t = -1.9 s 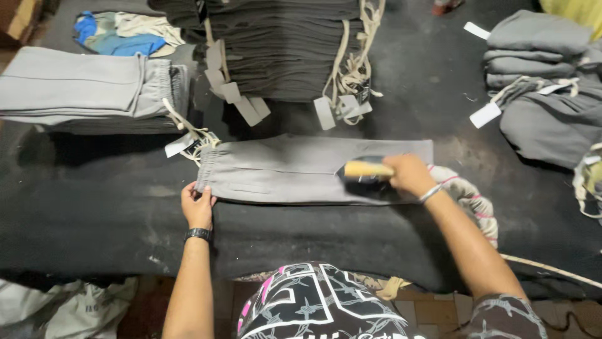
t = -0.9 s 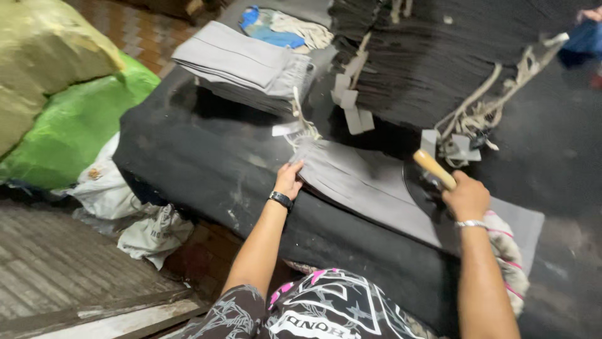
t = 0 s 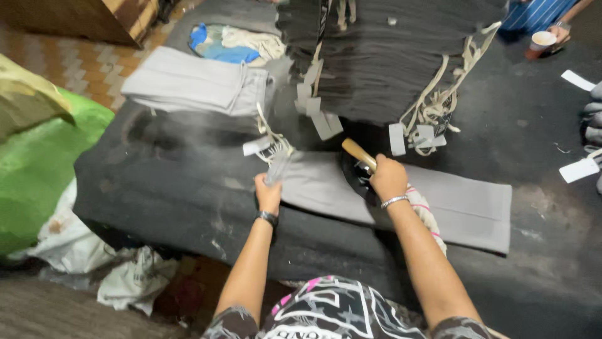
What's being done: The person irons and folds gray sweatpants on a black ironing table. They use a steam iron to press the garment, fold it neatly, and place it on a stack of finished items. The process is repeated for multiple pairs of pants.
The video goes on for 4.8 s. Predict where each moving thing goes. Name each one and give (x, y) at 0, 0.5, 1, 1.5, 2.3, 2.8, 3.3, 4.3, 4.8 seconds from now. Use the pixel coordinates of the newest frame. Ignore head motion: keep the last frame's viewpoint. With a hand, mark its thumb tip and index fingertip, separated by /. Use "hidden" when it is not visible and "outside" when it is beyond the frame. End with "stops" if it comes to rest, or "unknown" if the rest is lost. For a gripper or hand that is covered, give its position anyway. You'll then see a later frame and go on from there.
black steam iron with wooden handle: (362, 171) (359, 178) (325, 169) (304, 191) (515, 215) (552, 210) (428, 225) (584, 242) (584, 242)
gray sweatpants: (395, 200) (389, 201) (390, 199) (392, 198) (394, 191) (394, 191) (394, 191) (392, 194) (374, 184)
left hand: (282, 184)/(273, 176) (271, 181)/(267, 182) (268, 191)/(264, 189) (268, 189)/(264, 189) (324, 191)/(318, 170) (389, 208)/(387, 182) (307, 199)/(294, 176) (425, 241)/(428, 214) (369, 191)/(358, 173)
right hand: (371, 174)/(377, 172) (371, 177)/(376, 171) (336, 170)/(344, 167) (316, 193)/(320, 188) (538, 222)/(549, 216) (569, 209)/(583, 214) (448, 229)/(447, 223) (488, 231)/(511, 225) (390, 224)/(420, 202)

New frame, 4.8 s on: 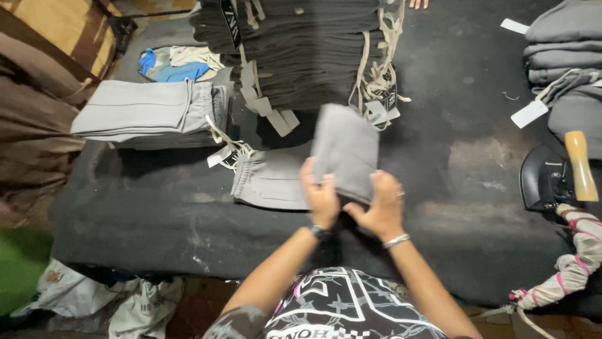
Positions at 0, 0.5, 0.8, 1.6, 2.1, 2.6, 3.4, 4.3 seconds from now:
gray sweatpants: (325, 169) (297, 181) (296, 184) (306, 176) (286, 184) (344, 198) (339, 189) (339, 186)
left hand: (329, 177)/(314, 161) (278, 201)/(267, 193) (281, 202)/(270, 192) (282, 193)/(263, 183) (339, 194)/(337, 178) (274, 183)/(274, 170) (294, 218)/(281, 208) (287, 215)/(280, 209)
right hand: (354, 205)/(377, 178) (356, 216)/(352, 193) (328, 180)/(338, 154) (348, 189)/(356, 175) (370, 193)/(363, 189) (437, 178)/(405, 170) (396, 182)/(419, 169) (404, 187)/(421, 177)

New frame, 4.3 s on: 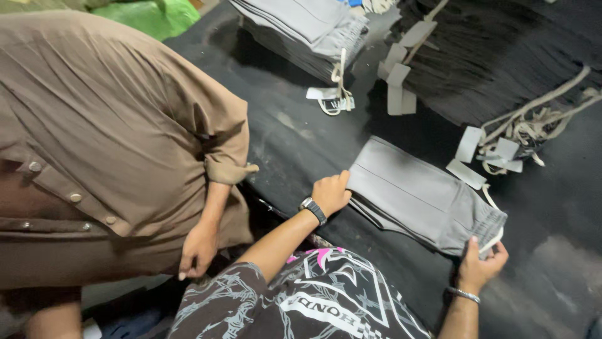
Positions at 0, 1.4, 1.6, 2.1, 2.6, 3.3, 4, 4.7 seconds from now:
gray sweatpants: (423, 198) (420, 197) (419, 195) (420, 197) (420, 201) (427, 201) (419, 195) (399, 192)
left hand: (347, 190)/(344, 180) (344, 191)/(337, 181) (343, 189)/(337, 184) (345, 189)/(340, 187) (344, 194)/(342, 193) (356, 191)/(357, 174) (353, 187)/(341, 186) (338, 164)/(343, 163)
right hand: (475, 235)/(499, 237) (432, 227)/(446, 236) (426, 221)/(449, 229) (450, 220)/(469, 222) (439, 229)/(456, 229) (396, 217)/(418, 193) (475, 229)/(501, 236) (444, 231)/(465, 212)

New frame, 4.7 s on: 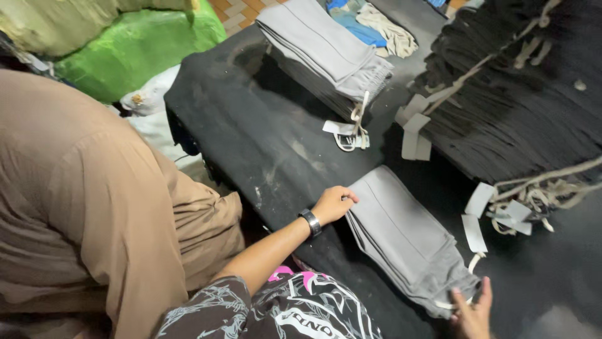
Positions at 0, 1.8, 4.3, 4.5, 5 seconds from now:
gray sweatpants: (409, 240) (347, 45) stops
gray sweatpants: hidden hidden hidden (540, 306) (463, 281)
left hand: (350, 202)/(355, 202) (346, 166)/(336, 146) (426, 304)/(435, 274) (422, 254)/(442, 252) (404, 274)/(397, 250)

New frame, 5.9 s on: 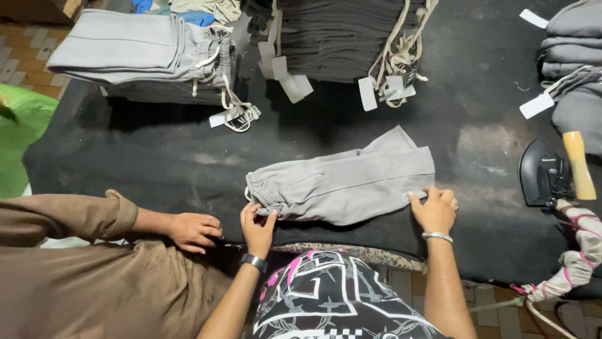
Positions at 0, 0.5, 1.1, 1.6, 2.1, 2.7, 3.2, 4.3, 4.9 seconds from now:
gray sweatpants: (343, 184) (341, 195) (332, 175) (355, 189) (345, 154) (327, 149) (335, 163) (365, 138) (366, 157)
left hand: (276, 213)/(261, 206) (248, 214)/(241, 209) (246, 199)/(230, 197) (257, 172)/(229, 159) (269, 152)/(238, 144) (316, 174)/(311, 164) (318, 180)/(310, 171) (288, 127)/(282, 126) (345, 186)/(337, 185)
right hand: (413, 198)/(431, 193) (420, 193)/(433, 193) (406, 174)/(422, 171) (455, 174)/(461, 169) (426, 164)/(441, 164) (394, 176)/(398, 175) (351, 212)/(366, 206) (469, 119)/(468, 121) (451, 165)/(456, 162)

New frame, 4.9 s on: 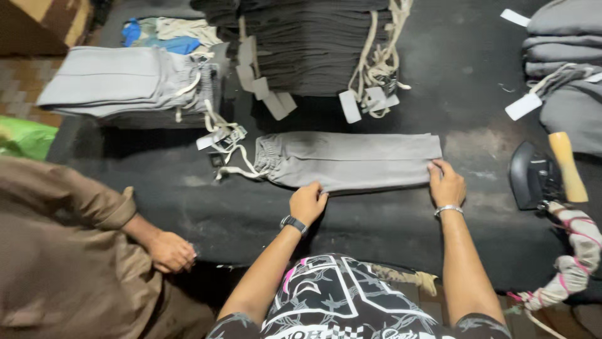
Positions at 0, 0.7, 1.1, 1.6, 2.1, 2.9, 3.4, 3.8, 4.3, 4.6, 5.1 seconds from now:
black steam iron with wooden handle: (542, 174) (542, 174) (542, 174) (537, 169) (399, 163) (390, 147) (411, 130) (411, 130) (411, 130) (393, 146) (311, 156)
left hand: (328, 191)/(321, 191) (330, 195)/(323, 195) (330, 193)/(326, 189) (325, 197)/(330, 188) (318, 180)/(315, 182) (322, 147)/(318, 137) (329, 148)/(329, 141) (331, 153)/(317, 144) (316, 142)/(304, 134) (287, 150)/(279, 144) (270, 163)/(255, 159)
right hand: (431, 163)/(436, 160) (384, 170)/(394, 143) (422, 161)/(435, 143) (539, 166)/(565, 169) (409, 166)/(420, 157) (399, 149)/(412, 143) (397, 251)/(396, 251) (428, 281)/(386, 286) (420, 285)/(382, 266) (395, 155)/(415, 126) (323, 157)/(329, 148)

